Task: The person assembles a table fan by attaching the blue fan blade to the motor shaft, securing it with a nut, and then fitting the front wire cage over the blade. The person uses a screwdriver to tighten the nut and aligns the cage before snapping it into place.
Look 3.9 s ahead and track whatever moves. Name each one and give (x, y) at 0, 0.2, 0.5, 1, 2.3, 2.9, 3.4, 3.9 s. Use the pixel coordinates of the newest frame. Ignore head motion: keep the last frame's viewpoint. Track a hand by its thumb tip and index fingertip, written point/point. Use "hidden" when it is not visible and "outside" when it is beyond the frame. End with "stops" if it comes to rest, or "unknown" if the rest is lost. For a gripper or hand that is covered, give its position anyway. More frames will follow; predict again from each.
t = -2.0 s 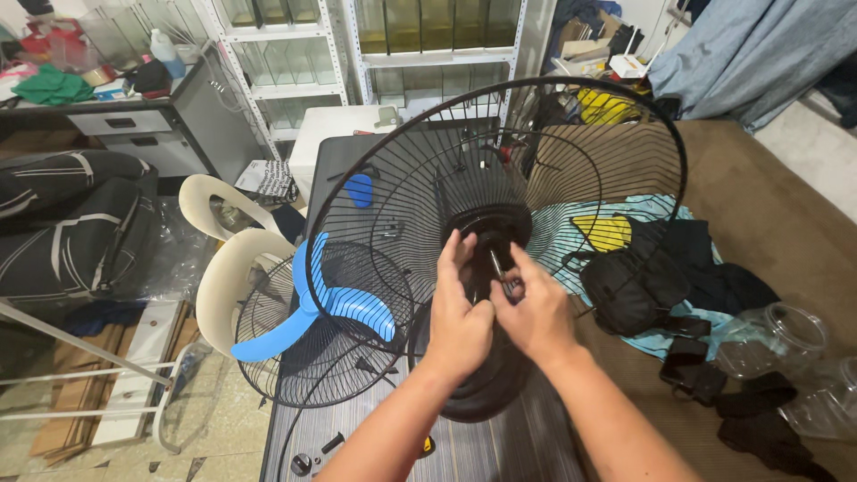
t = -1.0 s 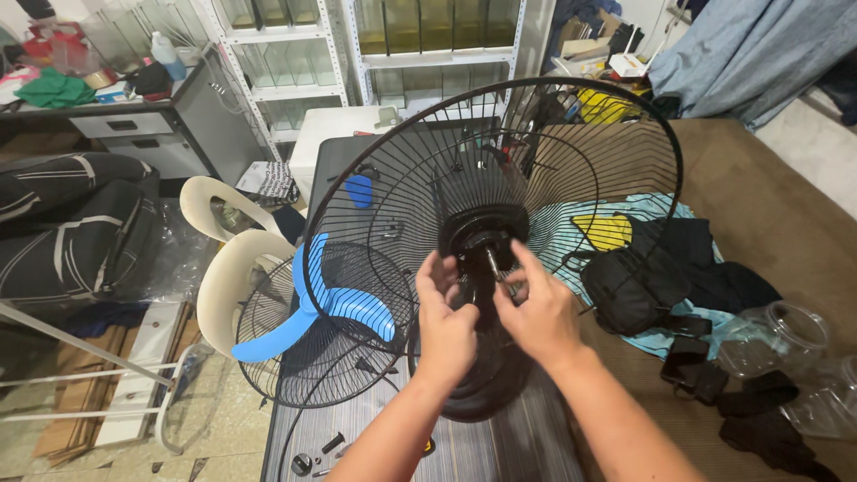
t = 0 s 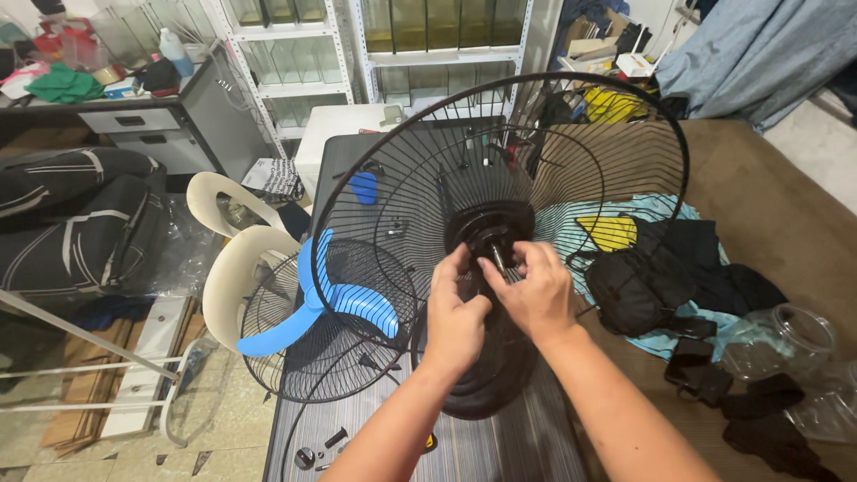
left hand: (480, 301)/(463, 247) (481, 304)/(465, 242) (486, 302)/(457, 242) (486, 297)/(478, 231) (488, 309)/(468, 267) (485, 297)/(478, 257) (480, 300)/(463, 254) (491, 290)/(500, 264)
right hand: (485, 262)/(516, 246) (488, 274)/(509, 255) (502, 264)/(514, 230) (495, 262)/(515, 247) (508, 267)/(494, 225) (501, 261)/(491, 225) (485, 276)/(516, 233) (505, 264)/(467, 238)

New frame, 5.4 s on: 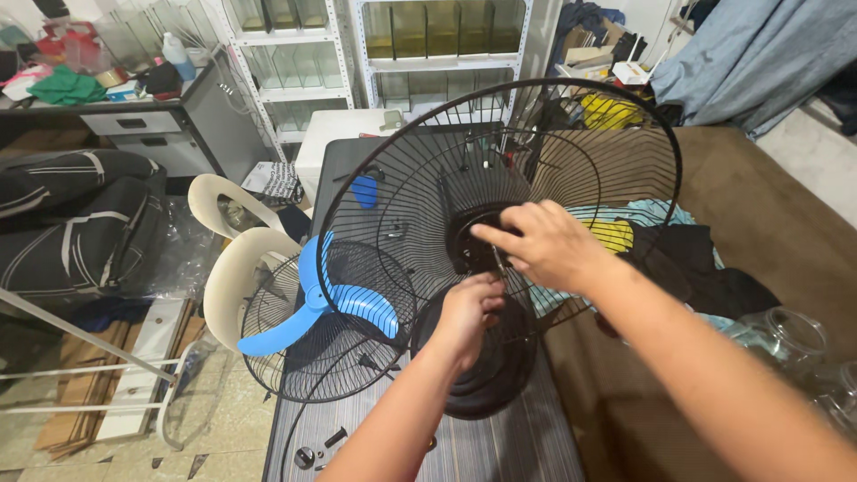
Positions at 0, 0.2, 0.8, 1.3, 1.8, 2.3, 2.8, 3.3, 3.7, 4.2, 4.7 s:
left hand: (497, 286)/(502, 275) (486, 275)/(498, 260) (476, 285)/(479, 265) (474, 287)/(467, 255) (470, 285)/(463, 253) (482, 275)/(467, 247) (485, 285)/(473, 238) (483, 272)/(483, 227) (486, 278)/(482, 262) (467, 261)/(479, 260) (470, 266)/(474, 258)
right hand: (511, 258)/(476, 228) (508, 249)/(472, 236) (486, 261)/(487, 225) (476, 253)/(509, 229) (477, 252)/(516, 229) (512, 250)/(492, 227) (508, 257)/(514, 231) (488, 255)/(510, 249) (508, 263)/(490, 225) (496, 259)/(485, 229) (488, 259)/(488, 226)

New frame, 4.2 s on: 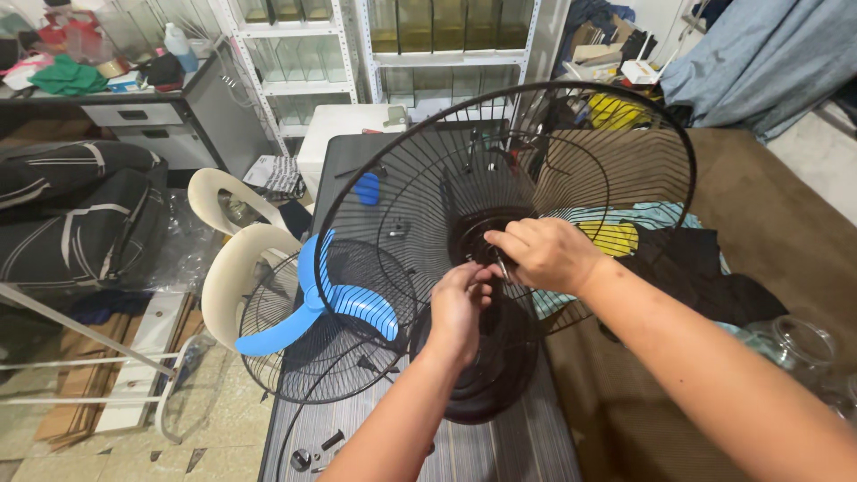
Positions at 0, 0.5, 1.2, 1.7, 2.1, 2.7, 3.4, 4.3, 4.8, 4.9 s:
left hand: (470, 267)/(482, 266) (473, 272)/(477, 264) (470, 263)/(469, 253) (471, 284)/(465, 262) (475, 267)/(480, 259) (482, 285)/(468, 244) (485, 279)/(480, 233) (357, 372)/(349, 381) (289, 352)/(266, 332) (299, 339)/(276, 318)
right hand: (499, 266)/(489, 236) (491, 266)/(492, 233) (481, 261)/(509, 238) (512, 271)/(524, 227) (510, 267)/(509, 235) (506, 261)/(522, 249) (502, 260)/(524, 251) (392, 369)/(399, 370) (325, 353)/(327, 330) (324, 350)/(328, 329)

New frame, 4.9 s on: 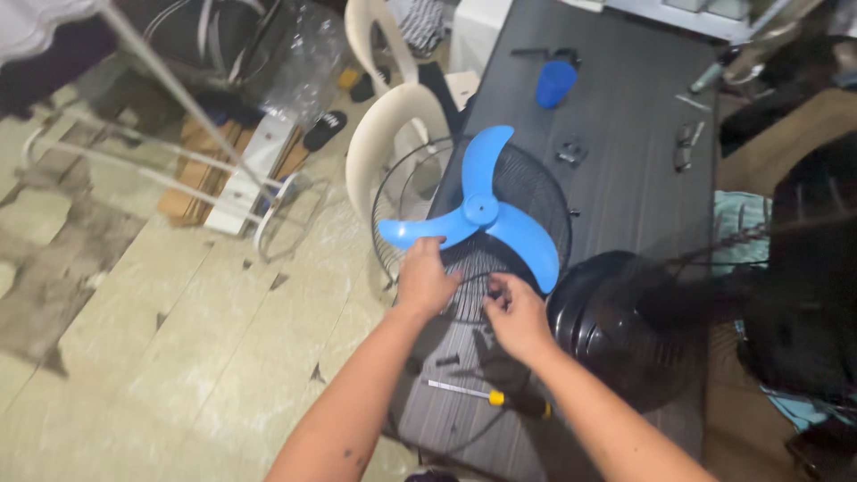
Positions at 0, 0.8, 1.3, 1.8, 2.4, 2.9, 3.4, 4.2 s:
blue three-blade fan propeller: (481, 209) (478, 204) (397, 234) outside outside outside outside outside
left hand: (459, 272)/(441, 237) (472, 228)/(453, 188) (393, 272)/(358, 220) outside outside outside outside outside
right hand: (487, 300)/(495, 276) (490, 289)/(499, 268) (465, 354)/(469, 317) outside outside outside outside outside

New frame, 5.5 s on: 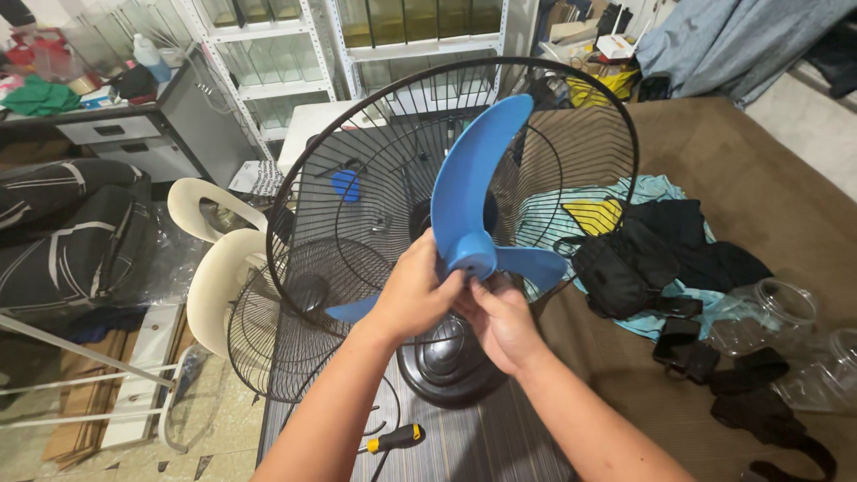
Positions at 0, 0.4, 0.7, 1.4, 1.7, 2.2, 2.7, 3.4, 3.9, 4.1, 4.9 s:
blue three-blade fan propeller: (470, 257) (469, 256) (465, 263) (476, 261) (481, 271) (481, 306) (474, 272) (457, 257) (456, 256) (459, 255) (465, 261)
left hand: (461, 273)/(459, 228) (460, 274)/(458, 232) (434, 286)/(441, 248) (412, 266)/(422, 258) (440, 252)/(447, 252) (442, 305)/(448, 297) (467, 287)/(467, 271) (459, 271)/(452, 252) (458, 275)/(440, 250) (454, 279)/(434, 250) (446, 263)/(428, 243)
right hand: (475, 278)/(463, 265) (475, 279)/(466, 263) (475, 288)/(484, 283) (450, 283)/(478, 242) (453, 290)/(482, 252) (460, 320)/(493, 285) (468, 297)/(498, 250) (482, 280)/(486, 249) (481, 277)/(488, 247) (484, 277)/(491, 249) (466, 290)/(500, 275)

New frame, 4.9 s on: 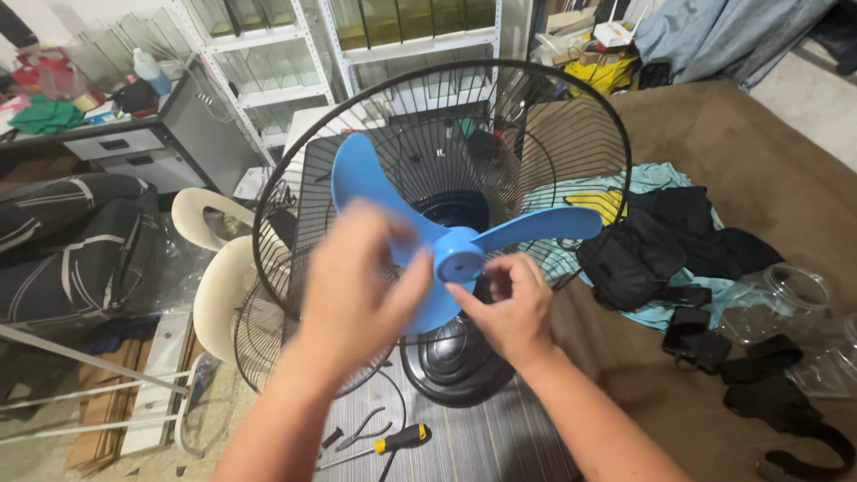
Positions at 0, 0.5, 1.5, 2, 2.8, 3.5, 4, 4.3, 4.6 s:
blue three-blade fan propeller: (458, 257) (461, 252) (458, 243) (464, 230) (470, 245) stops
small metal nut: hidden (311, 456) (311, 456) (300, 449) (289, 443) (311, 405) (430, 297) (449, 274) (445, 257)
left hand: (424, 259)/(405, 240) (427, 76)/(397, 85) (416, 94)/(394, 50) (403, 296)/(413, 262) (301, 450)/(301, 451) (329, 410)/(322, 400) (436, 309)/(438, 301) (451, 286)/(449, 278) (444, 268)/(419, 263)
right hand: (455, 285)/(489, 269) (439, 275)/(482, 240) (436, 270)/(474, 229) (426, 273)/(447, 238) (318, 423)/(318, 417) (327, 417)/(319, 397) (450, 317)/(452, 295) (467, 284)/(473, 271) (461, 268)/(466, 256)

